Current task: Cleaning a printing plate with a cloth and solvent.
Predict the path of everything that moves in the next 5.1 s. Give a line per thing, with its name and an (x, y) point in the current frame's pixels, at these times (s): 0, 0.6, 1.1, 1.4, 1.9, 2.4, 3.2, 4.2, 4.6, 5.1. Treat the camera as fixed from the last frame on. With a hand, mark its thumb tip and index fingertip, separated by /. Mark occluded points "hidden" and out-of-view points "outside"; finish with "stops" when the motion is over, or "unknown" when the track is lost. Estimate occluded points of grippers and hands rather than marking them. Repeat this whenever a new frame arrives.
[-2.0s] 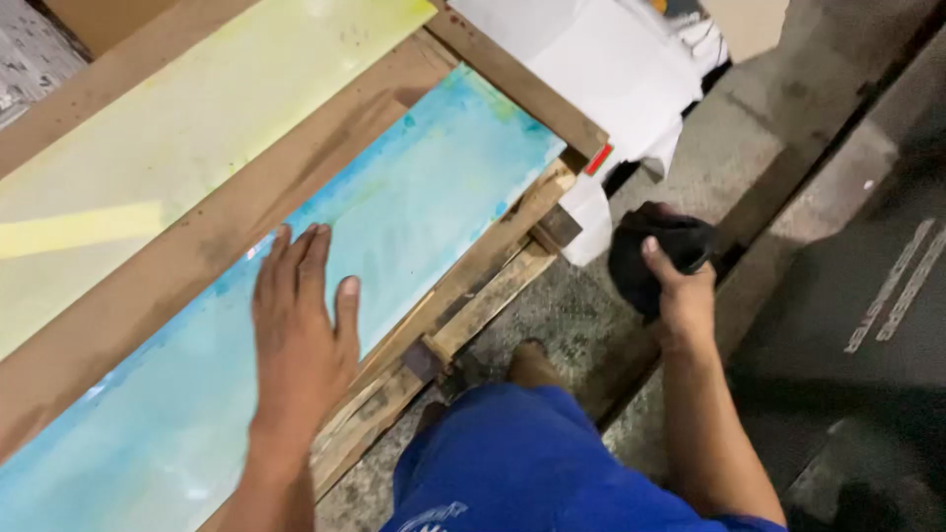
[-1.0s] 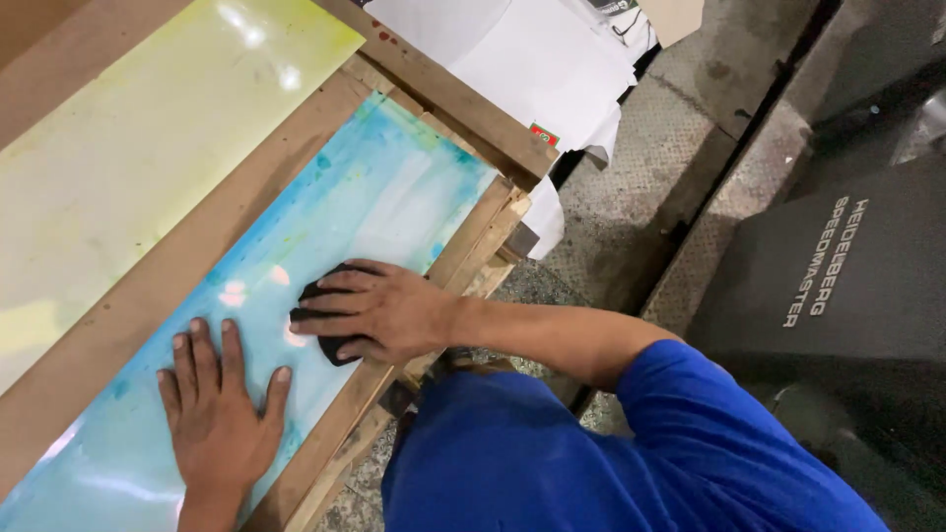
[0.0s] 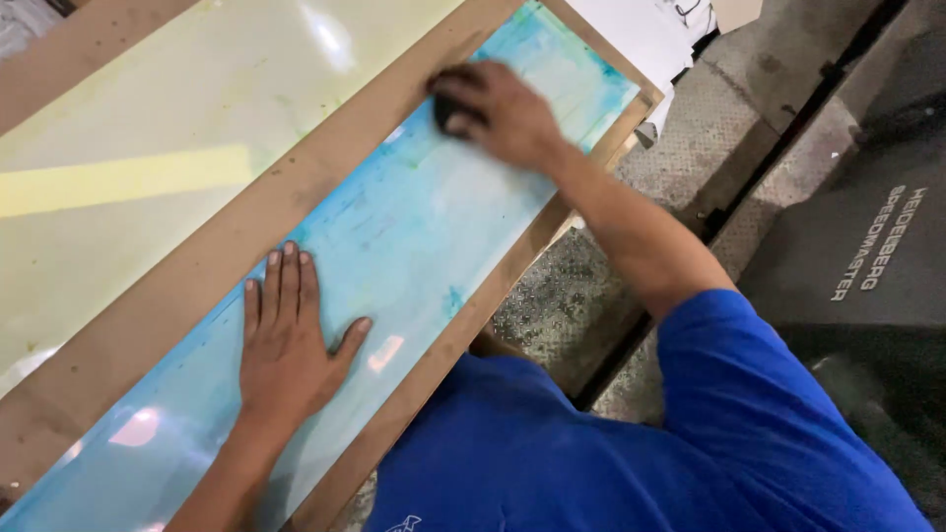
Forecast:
black cleaning cloth: (458, 100) (463, 92) (377, 185) (441, 120) (473, 101) (551, 150) (594, 52) (345, 255) (415, 148) (570, 129)
blue-stained printing plate: (310, 303) (313, 306) (312, 308) (311, 308) (320, 301) (331, 296) (325, 310) (316, 332) (310, 361) (323, 340)
left hand: (366, 319)/(300, 254) (365, 324)/(295, 256) (365, 325)/(279, 257) (366, 320)/(277, 254) (363, 318)/(276, 251) (356, 326)/(261, 267) (355, 334)/(262, 273) (356, 336)/(262, 272) (354, 346)/(267, 292) (348, 337)/(260, 285)
right hand: (453, 128)/(441, 86) (456, 114)/(445, 72) (379, 220)/(359, 180) (432, 142)/(425, 109) (463, 124)/(458, 85) (542, 173)/(539, 141) (571, 70)/(586, 45) (354, 276)/(339, 241) (413, 168)/(411, 138) (555, 131)/(576, 107)

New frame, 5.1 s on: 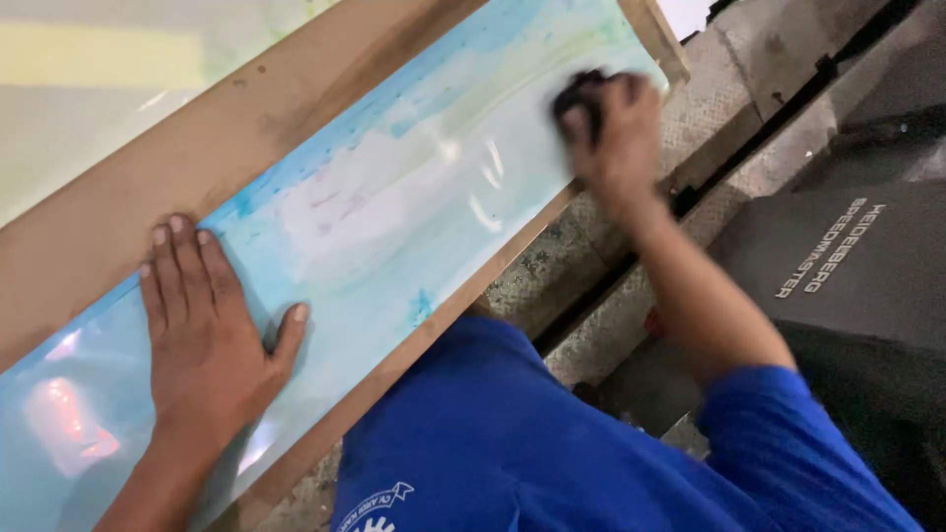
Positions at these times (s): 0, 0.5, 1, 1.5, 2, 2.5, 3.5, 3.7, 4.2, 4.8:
black cleaning cloth: (585, 106) (550, 107) outside outside (483, 64) (494, 54) (433, 41) (235, 201) (425, 42) (390, 48)
blue-stained printing plate: (273, 303) (273, 300) (270, 293) (273, 291) (273, 273) (341, 211) (301, 272) (299, 285) (296, 277) (295, 274)
left hand: (304, 303)/(200, 227) (312, 297)/(209, 221) (305, 297)/(202, 222) (297, 297)/(197, 220) (310, 279)/(213, 203) (91, 416)/outside (174, 410)/(38, 346) (167, 414)/(28, 348) (156, 429)/(13, 358) (157, 421)/(17, 352)
right hand: (570, 105)/(598, 82) (531, 129)/(550, 90) outside outside (472, 85)/(478, 41) (484, 71)/(491, 31) (416, 58)/(435, 28) (222, 241)/(211, 187) (423, 56)/(438, 22) (366, 64)/(383, 25)

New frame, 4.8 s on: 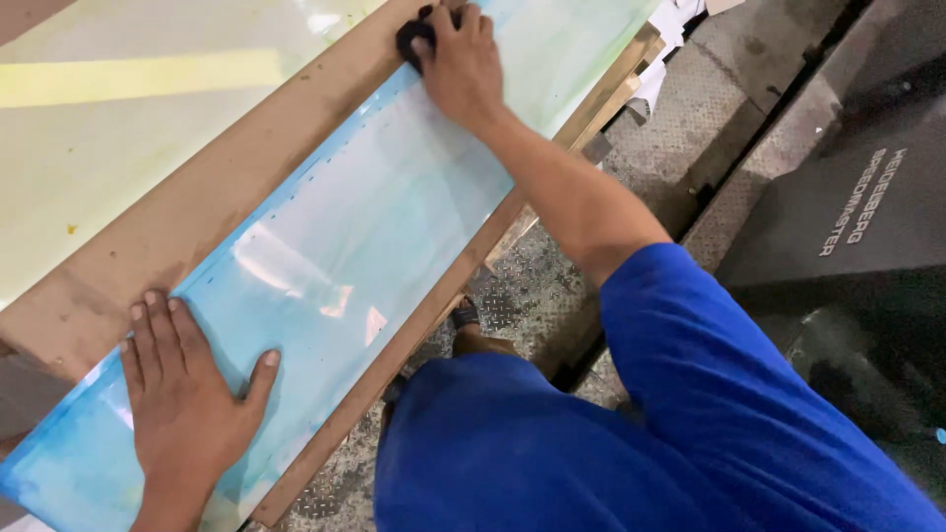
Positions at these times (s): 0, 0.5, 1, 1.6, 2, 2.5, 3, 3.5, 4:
black cleaning cloth: (421, 40) (384, 74) (333, 205) (351, 257) (432, 222) (428, 240) (372, 163) outside hidden
blue-stained printing plate: (367, 229) (361, 229) (363, 222) (373, 216) (371, 203) (365, 208) (372, 206) (384, 217) (400, 213)
left hand: (272, 354)/(167, 301) (272, 354)/(164, 301) (270, 354)/(161, 298) (269, 349)/(160, 295) (265, 344)/(154, 291) (262, 341)/(154, 288) (260, 356)/(152, 303) (259, 363)/(158, 305) (255, 371)/(153, 314)
right hand: (403, 55)/(414, 22) (382, 84)/(379, 48) (336, 237)/(323, 204) (357, 289)/(339, 255) (446, 219)/(442, 187) (434, 244)/(425, 213) (387, 174)/(378, 137) (507, 1)/outside unknown

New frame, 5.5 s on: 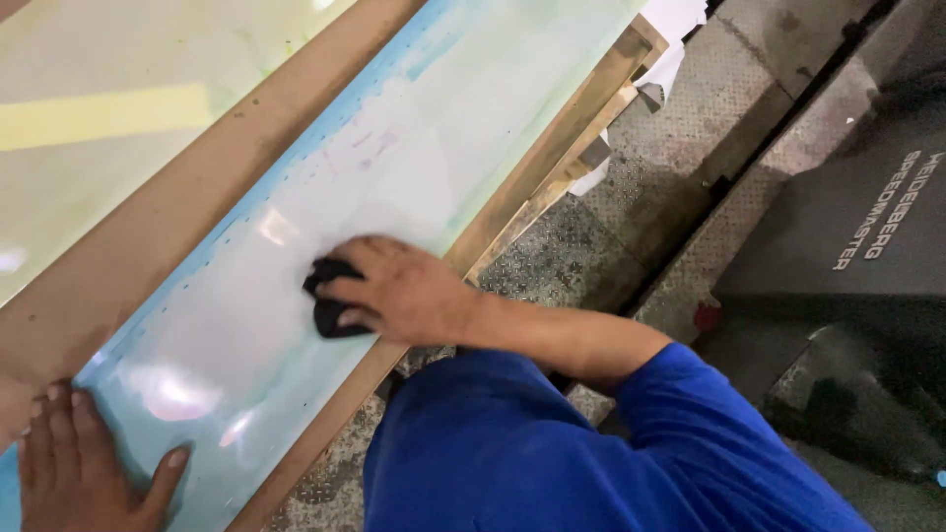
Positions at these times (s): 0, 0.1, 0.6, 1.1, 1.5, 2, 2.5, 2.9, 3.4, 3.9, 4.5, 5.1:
black cleaning cloth: (338, 296) (396, 209) (411, 196) (423, 218) (449, 167) (411, 115) outside (266, 167) (217, 277) (310, 241) outside (127, 338)
blue-stained printing plate: (325, 251) (322, 259) (283, 304) (299, 272) (300, 283) (299, 295) (300, 270) (291, 282) (300, 278) (301, 274) (390, 213) (342, 212)
left hand: (184, 446)/(70, 397) (173, 464)/(70, 413) (261, 393)/(176, 345) (267, 388)/(172, 343) (269, 388)/(170, 343) (268, 393)/(171, 352) (264, 378)/(163, 339) (260, 386)/(159, 342) (266, 372)/(162, 328) (268, 373)/(166, 333) (231, 363)/(137, 319) (170, 387)/(55, 358)
right hand: (351, 313)/(331, 278) (398, 230)/(383, 191) (419, 203)/(415, 163) (436, 210)/(434, 176) (450, 190)/(450, 152) (403, 142)/(406, 109) (415, 19)/outside (281, 197)/(259, 166) (243, 253)/(219, 217) (327, 243)/(314, 207) (586, 3)/outside (160, 340)/(114, 315)

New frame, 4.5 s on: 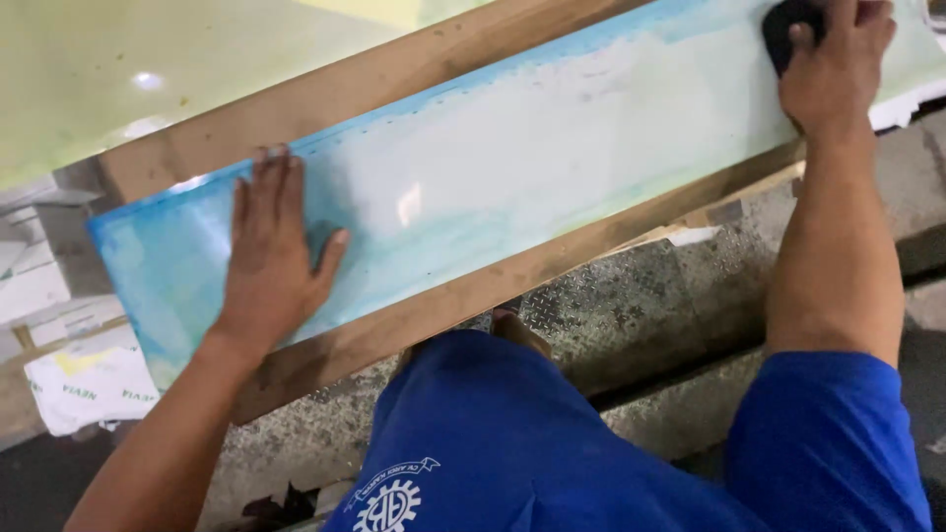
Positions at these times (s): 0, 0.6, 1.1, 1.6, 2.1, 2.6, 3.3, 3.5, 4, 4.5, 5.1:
black cleaning cloth: (794, 35) (272, 178) (271, 146) (304, 195) (321, 229) (440, 206) (324, 270) (584, 105) (402, 167) (384, 106) (387, 96)
blue-stained printing plate: (525, 170) (494, 149) (448, 160) (432, 170) (429, 170) (425, 170) (422, 168) (435, 170) (457, 162) (458, 161) (437, 150)
left hand: (346, 236)/(295, 163) (288, 234)/(220, 168) (277, 244)/(216, 174) (276, 233)/(224, 169) (270, 234)/(226, 169) (262, 226)/(220, 164) (267, 229)/(224, 165) (267, 232)/(226, 168) (268, 236)/(232, 174) (269, 237)/(231, 175) (347, 351)/(304, 280)
right hand: (803, 48)/(822, 15) (294, 193)/(271, 155) (296, 149)/(298, 115) (317, 195)/(324, 153) (332, 235)/(341, 196) (442, 208)/(468, 184) (344, 271)/(348, 233) (554, 111)/(583, 92) (397, 197)/(400, 156) (396, 123)/(403, 85) (378, 116)/(375, 75)

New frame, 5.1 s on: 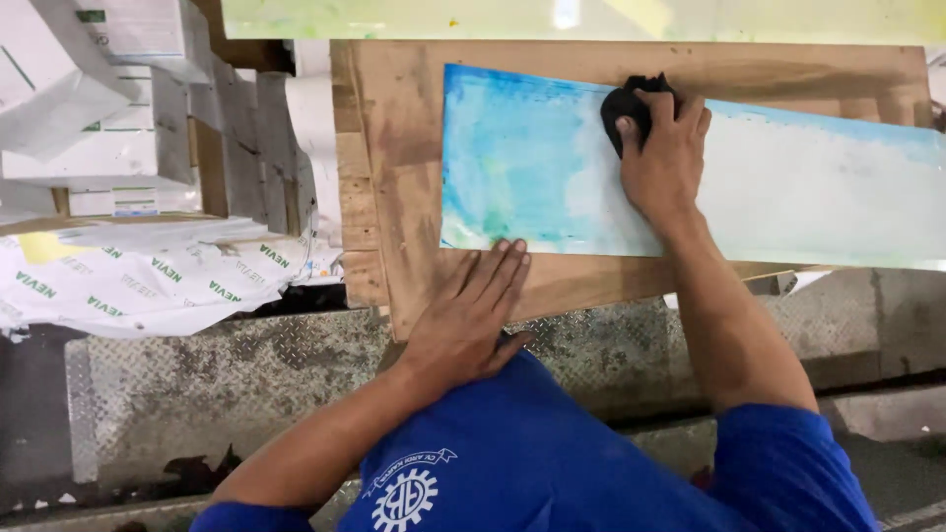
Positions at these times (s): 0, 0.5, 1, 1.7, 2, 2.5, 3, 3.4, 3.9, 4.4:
black cleaning cloth: (633, 114) (447, 161) (448, 175) (433, 135) (433, 150) (530, 147) (400, 181) (676, 162) (597, 112) (535, 98)
blue-stained printing plate: (702, 180) (700, 192) (700, 197) (708, 195) (733, 211) (725, 222) (703, 233) (698, 220) (717, 153) (695, 154)
left hand: (533, 332)/(522, 254) (519, 338)/(516, 260) (511, 332)/(517, 267) (512, 343)/(520, 273) (517, 341)/(530, 275) (517, 342)/(488, 250) (507, 340)/(479, 253) (516, 340)/(485, 251) (517, 334)/(500, 242) (494, 341)/(495, 250)
right hand: (612, 128)/(631, 92) (452, 177)/(443, 137) (457, 217)/(448, 182) (431, 181)/(434, 145) (432, 183)/(434, 144) (521, 174)/(534, 138) (420, 204)/(426, 164) (672, 174)/(698, 155) (565, 132)/(586, 101) (525, 109)/(544, 80)

